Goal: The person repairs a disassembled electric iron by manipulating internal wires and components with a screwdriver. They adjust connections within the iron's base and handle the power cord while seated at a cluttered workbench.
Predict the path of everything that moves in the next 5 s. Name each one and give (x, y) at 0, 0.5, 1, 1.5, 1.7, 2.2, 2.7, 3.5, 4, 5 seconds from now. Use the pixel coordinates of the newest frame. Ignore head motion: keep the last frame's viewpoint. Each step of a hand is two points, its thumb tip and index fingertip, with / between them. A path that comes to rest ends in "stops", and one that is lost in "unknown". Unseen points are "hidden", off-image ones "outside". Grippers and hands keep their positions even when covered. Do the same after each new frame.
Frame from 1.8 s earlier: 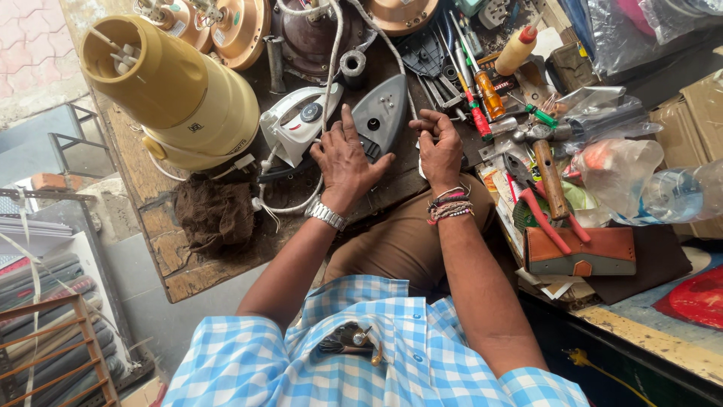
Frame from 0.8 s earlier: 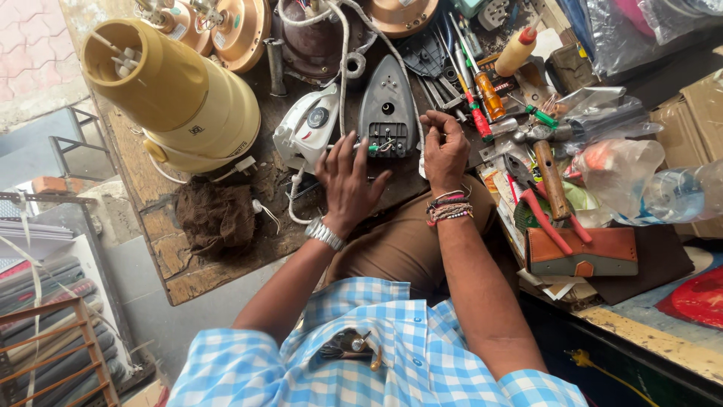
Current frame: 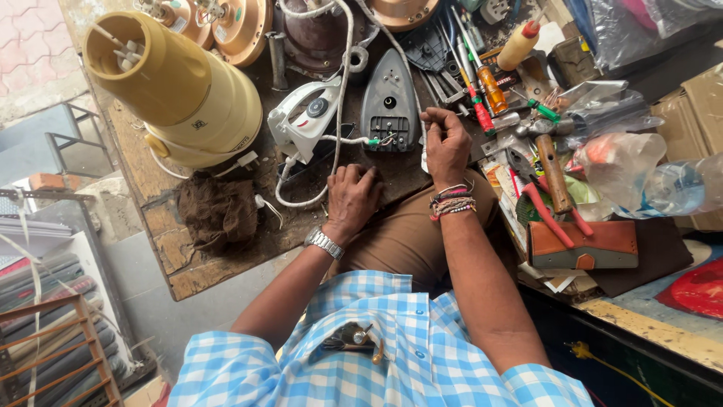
left hand: (380, 185)/(374, 170) (361, 181)/(361, 174) (370, 184)/(374, 170) (379, 213)/(385, 194) (376, 206)/(392, 189) (377, 214)/(401, 197) (374, 206)/(397, 188) (377, 143)/(370, 103) (373, 128)/(371, 113) (376, 134)/(372, 107)
right hand: (435, 120)/(430, 109) (434, 120)/(427, 111) (436, 157)/(429, 148) (431, 159)/(422, 148) (431, 159)/(421, 147) (428, 160)/(419, 149) (425, 160)/(415, 148) (419, 168)/(418, 156) (423, 178)/(424, 167) (436, 168)/(444, 150)

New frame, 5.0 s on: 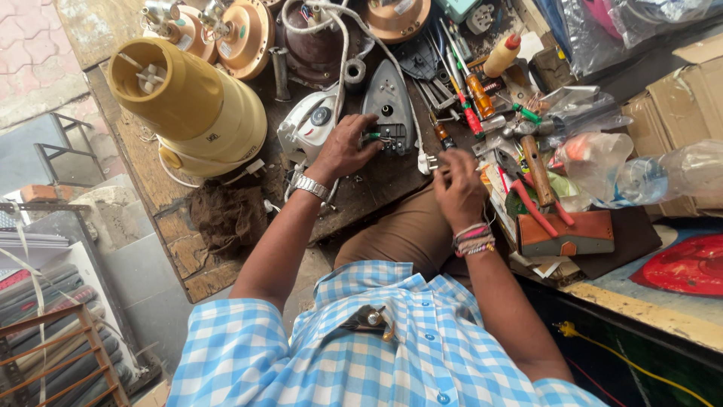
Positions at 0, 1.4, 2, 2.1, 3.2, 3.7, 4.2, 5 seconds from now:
grey iron base cover: (386, 111) (387, 109) (385, 112) (385, 114) (387, 110) (393, 94) (401, 84) (400, 78)
orange-handled screwdriver: (474, 85) (475, 87) (482, 78) (485, 80) (410, 135) (397, 136) hidden hidden
left hand: (380, 143)/(376, 118) (379, 156)/(378, 124) (385, 149)/(379, 127) (385, 145)/(380, 128) (378, 156)/(382, 128) (384, 153)/(390, 127) (386, 145)/(391, 122) (383, 141)/(380, 133)
right hand: (436, 173)/(442, 156) (473, 119)/(490, 104) (479, 92)/(494, 76) (481, 87)/(498, 72) (398, 144)/(405, 102) (392, 145)/(383, 110) (391, 117)/(377, 114) (367, 135)/(370, 121)

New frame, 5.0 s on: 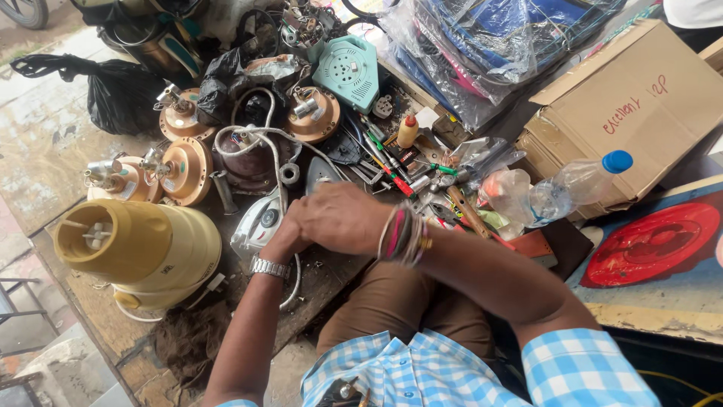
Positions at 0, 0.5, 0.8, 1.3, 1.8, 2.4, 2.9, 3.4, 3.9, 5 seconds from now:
grey iron base cover: (322, 175) (322, 169) (319, 172) (312, 178) (313, 190) (307, 196) (310, 203) stops
orange-handled screwdriver: hidden hidden hidden hidden (324, 205) (318, 206) (323, 218) (340, 211) (337, 211) hidden
left hand: (328, 223)/(324, 216) (324, 228)/(327, 210) (322, 232)/(326, 208) (325, 236)/(327, 207) (323, 235)/(324, 208) (324, 232)/(316, 222) (331, 235)/(326, 227) (332, 232)/(324, 231) (336, 235)/(330, 225) (336, 233)/(335, 221)
right hand: (304, 229)/(304, 216) (309, 227)/(306, 217) (307, 216)/(299, 205) (307, 223)/(296, 199) (318, 198)/(332, 182) (316, 225)/(330, 188) (329, 208)/(316, 206) (347, 206)/(344, 196) (344, 207)/(339, 196) (327, 217)/(353, 203)

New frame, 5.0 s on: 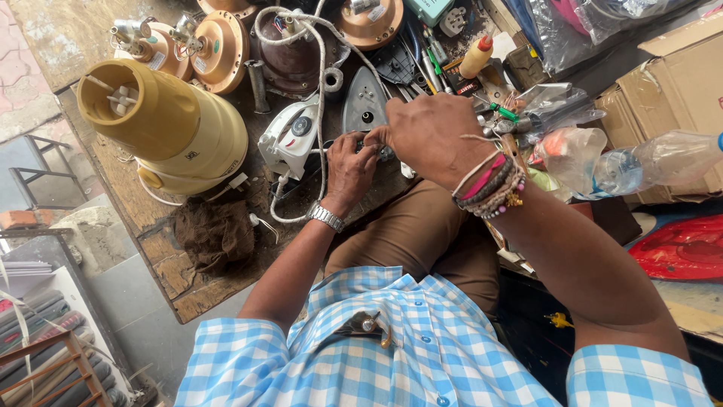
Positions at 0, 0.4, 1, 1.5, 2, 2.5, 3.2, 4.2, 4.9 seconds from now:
orange-handled screwdriver: hidden hidden hidden (381, 136) (380, 137) (380, 137) (381, 137) (437, 120) (433, 136)
left hand: (375, 158)/(376, 145) (373, 158)/(375, 147) (373, 159)/(377, 144) (373, 159)/(377, 145) (373, 159)/(376, 145) (374, 161)/(376, 145) (375, 161)/(376, 147) (365, 162)/(360, 154) (363, 163)/(361, 155)
right hand: (377, 134)/(408, 125) (382, 124)/(405, 102) (387, 141)/(385, 143) (369, 151)/(367, 112) (370, 118)/(390, 108) (373, 141)/(360, 133) (383, 139)/(363, 121) (444, 143)/(439, 136) (370, 156)/(379, 152)

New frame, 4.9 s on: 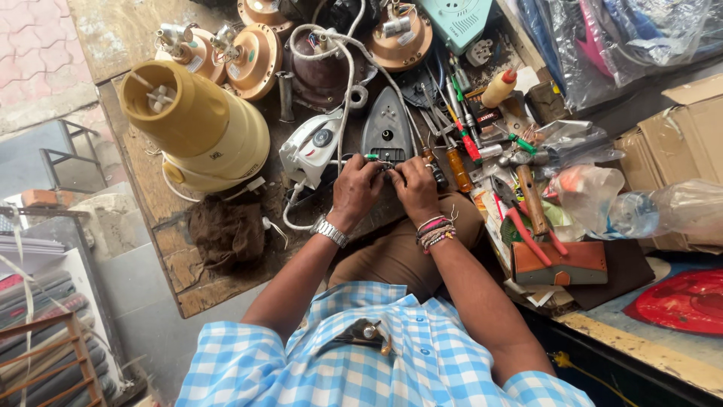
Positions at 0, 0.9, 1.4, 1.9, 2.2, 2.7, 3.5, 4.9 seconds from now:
left hand: (381, 176)/(379, 168) (382, 176)/(380, 167) (384, 173)/(383, 163) (375, 177)/(370, 170) (368, 200)/(365, 197) (380, 161)/(387, 154) (377, 150)/(375, 142) (368, 150)/(358, 132)
right hand: (388, 170)/(397, 167) (392, 171)/(397, 167) (396, 173)/(391, 163) (392, 175)/(393, 162) (393, 165)/(396, 163) (392, 169)/(395, 161) (389, 172)/(392, 163) (415, 156)/(422, 145)

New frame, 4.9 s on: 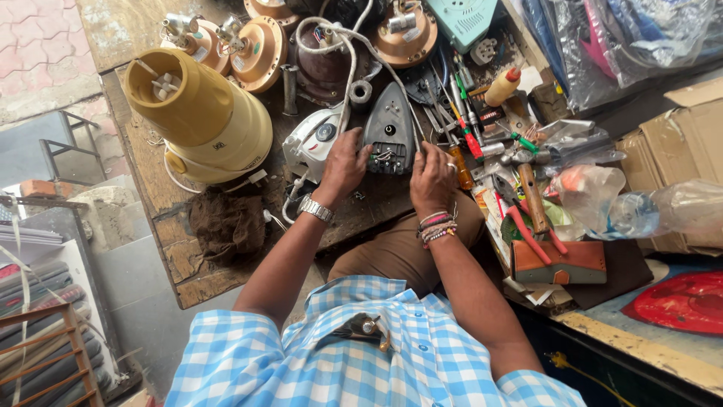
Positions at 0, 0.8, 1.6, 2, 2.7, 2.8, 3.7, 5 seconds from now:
grey iron base cover: (390, 130) (388, 128) (386, 123) (376, 130) (327, 121) (328, 120) (327, 111) (327, 111)
white iron handle housing with dial: (313, 142) (313, 142) (313, 142) (313, 142) (269, 141) (270, 140) (288, 139) (288, 139)
left hand: (371, 146)/(361, 127) (371, 147)/(360, 128) (378, 138)/(357, 120) (359, 128)/(342, 118) (300, 121)/(300, 111) (300, 121)/(302, 107) (386, 97)/(386, 101) (388, 96)/(386, 98)
right hand: (417, 152)/(425, 142) (414, 157)/(413, 143) (409, 158)/(415, 140) (393, 170)/(399, 153) (378, 185)/(373, 172) (382, 181)/(378, 170) (420, 155)/(417, 148) (416, 154)/(414, 148)

